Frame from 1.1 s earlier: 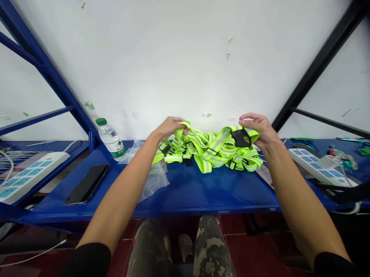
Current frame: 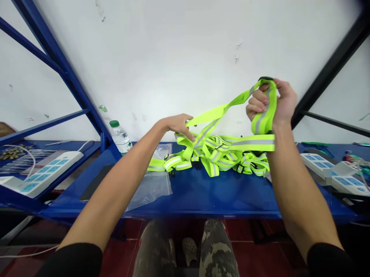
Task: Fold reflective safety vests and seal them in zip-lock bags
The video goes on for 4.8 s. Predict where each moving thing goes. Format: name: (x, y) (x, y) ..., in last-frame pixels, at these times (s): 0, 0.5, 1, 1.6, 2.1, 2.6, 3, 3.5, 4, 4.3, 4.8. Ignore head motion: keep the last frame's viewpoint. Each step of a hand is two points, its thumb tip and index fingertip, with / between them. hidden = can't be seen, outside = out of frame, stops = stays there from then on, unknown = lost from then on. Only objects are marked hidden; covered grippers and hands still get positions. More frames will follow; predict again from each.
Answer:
neon yellow reflective strap vest with black buckles: (211, 137) (206, 135) (201, 138) (211, 142) (209, 136) (213, 139) (206, 154) (200, 145) (211, 142) (189, 143) (177, 135)
left hand: (191, 139)/(193, 129) (191, 120)/(193, 118) (205, 108)/(204, 110) (216, 126)/(203, 111) (182, 124)/(182, 124) (204, 139)/(201, 135) (192, 128)/(190, 127) unknown
right hand: (270, 80)/(269, 91) (242, 109)/(253, 113) (198, 131)/(199, 122) (216, 100)/(223, 102) (253, 93)/(264, 79) (224, 93)/(225, 82) (217, 158)/(224, 157) (254, 128)/(259, 125) (257, 105)/(266, 99) (207, 132)/(212, 122) (184, 146)/(187, 141)

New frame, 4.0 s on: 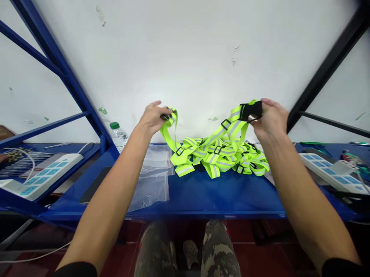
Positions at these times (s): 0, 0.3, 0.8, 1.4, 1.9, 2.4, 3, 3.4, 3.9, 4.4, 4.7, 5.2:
neon yellow reflective strap vest with black buckles: (211, 142) (189, 144) (177, 136) (185, 121) (206, 139) (213, 147) (203, 148) (224, 123) (215, 154) (206, 156) (195, 145) (194, 144)
left hand: (173, 115)/(167, 103) (182, 109)/(178, 99) (165, 77)/(159, 65) (120, 81)/(108, 63) (166, 112)/(160, 105) (194, 126)/(200, 126) (170, 67)/(170, 71) (182, 122)/(182, 110) (226, 122)/(219, 108) (204, 117)/(209, 103) (195, 105)/(204, 89) (205, 103)/(210, 94)
right hand: (255, 106)/(263, 100) (206, 132)/(212, 123) (184, 146)/(187, 142) (245, 105)/(251, 103) (235, 101)/(237, 100) (218, 111)/(224, 112) (214, 142)/(210, 128) (260, 90)/(256, 93) (203, 131)/(203, 109) (199, 151)/(193, 144) (219, 137)/(216, 122) (211, 131)/(206, 118)

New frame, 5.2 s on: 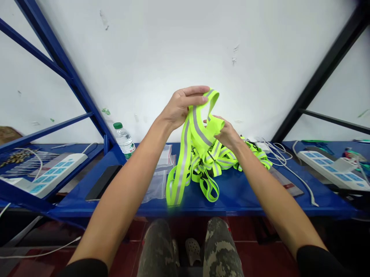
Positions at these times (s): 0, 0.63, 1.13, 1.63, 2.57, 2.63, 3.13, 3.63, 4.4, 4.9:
neon yellow reflective strap vest with black buckles: (195, 142) (208, 135) (192, 131) (203, 140) (203, 147) (204, 147) (220, 141) (207, 148) (222, 142) (226, 151)
left hand: (206, 102)/(210, 93) (190, 103)/(193, 98) (186, 92)/(187, 99) (208, 115)/(202, 111) unknown
right hand: (212, 130)/(207, 117) (226, 118)/(227, 114) (241, 104)/(249, 103) (241, 120)/(244, 114) (256, 101)/(263, 111) (257, 93)/(266, 107) (336, 74)/(320, 90) (286, 109)/(293, 114) unknown

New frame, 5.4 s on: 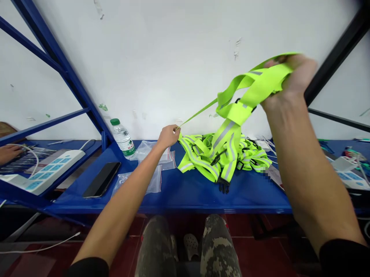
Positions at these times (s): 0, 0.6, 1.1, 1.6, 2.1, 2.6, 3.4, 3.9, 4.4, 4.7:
neon yellow reflective strap vest with black buckles: (231, 123) (206, 147) (208, 148) (211, 143) (221, 123) (208, 124) (209, 135) (195, 148) (192, 142) (197, 139)
left hand: (181, 129)/(181, 132) (163, 84)/(164, 95) (174, 84)/(170, 86) (153, 86)/(152, 99) (154, 94)/(153, 102) (143, 100)/(145, 103) (175, 144)/(181, 128) (201, 133)/(208, 117) (195, 125)/(196, 123) (202, 137)/(208, 136)
right hand: (284, 51)/(274, 53) (227, 141)/(223, 134) (212, 129)/(219, 124) (233, 141)/(243, 132) (235, 105)/(236, 97) (226, 126)/(235, 122) (256, 73)/(246, 80) (231, 139)/(216, 121) (230, 122)/(233, 122) (245, 96)/(246, 105)

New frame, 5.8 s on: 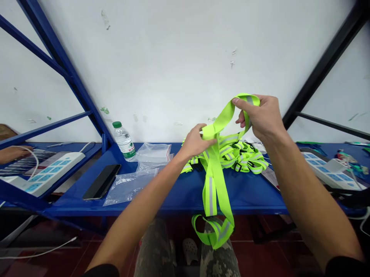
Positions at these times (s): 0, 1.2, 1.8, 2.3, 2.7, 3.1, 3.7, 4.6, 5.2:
neon yellow reflective strap vest with black buckles: (215, 162) (215, 167) (208, 160) (204, 160) (218, 107) (210, 136) (202, 147) (202, 148) (203, 153)
left hand: (218, 140)/(211, 127) (212, 138)/(212, 139) (192, 132)/(193, 136) (199, 117)/(195, 125) (185, 46)/(195, 48) (190, 80)/(195, 91) (191, 88)/(198, 98) (190, 113)/(192, 108) (201, 120)/(202, 112)
right hand: (234, 99)/(238, 107) (218, 110)/(219, 116) (241, 125)/(239, 128) (205, 137)/(205, 136) (252, 63)/(262, 57) (239, 99)/(243, 104) (210, 140)/(205, 135) (223, 129)/(225, 122) (198, 143)/(200, 132)

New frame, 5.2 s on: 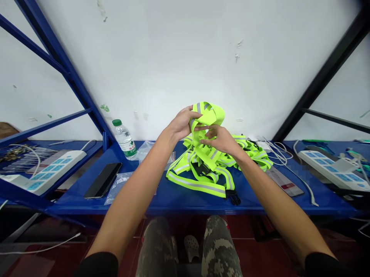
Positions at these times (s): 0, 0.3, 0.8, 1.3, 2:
neon yellow reflective strap vest with black buckles: (205, 152) (202, 148) (208, 143) (209, 144) (201, 165)
left hand: (204, 118)/(205, 109) (193, 122)/(196, 112) (187, 133)/(188, 123) unknown
right hand: (201, 142)/(202, 130) (209, 135)/(208, 131) (239, 111)/(251, 105) (250, 98)/(263, 99) (215, 148)/(206, 150)

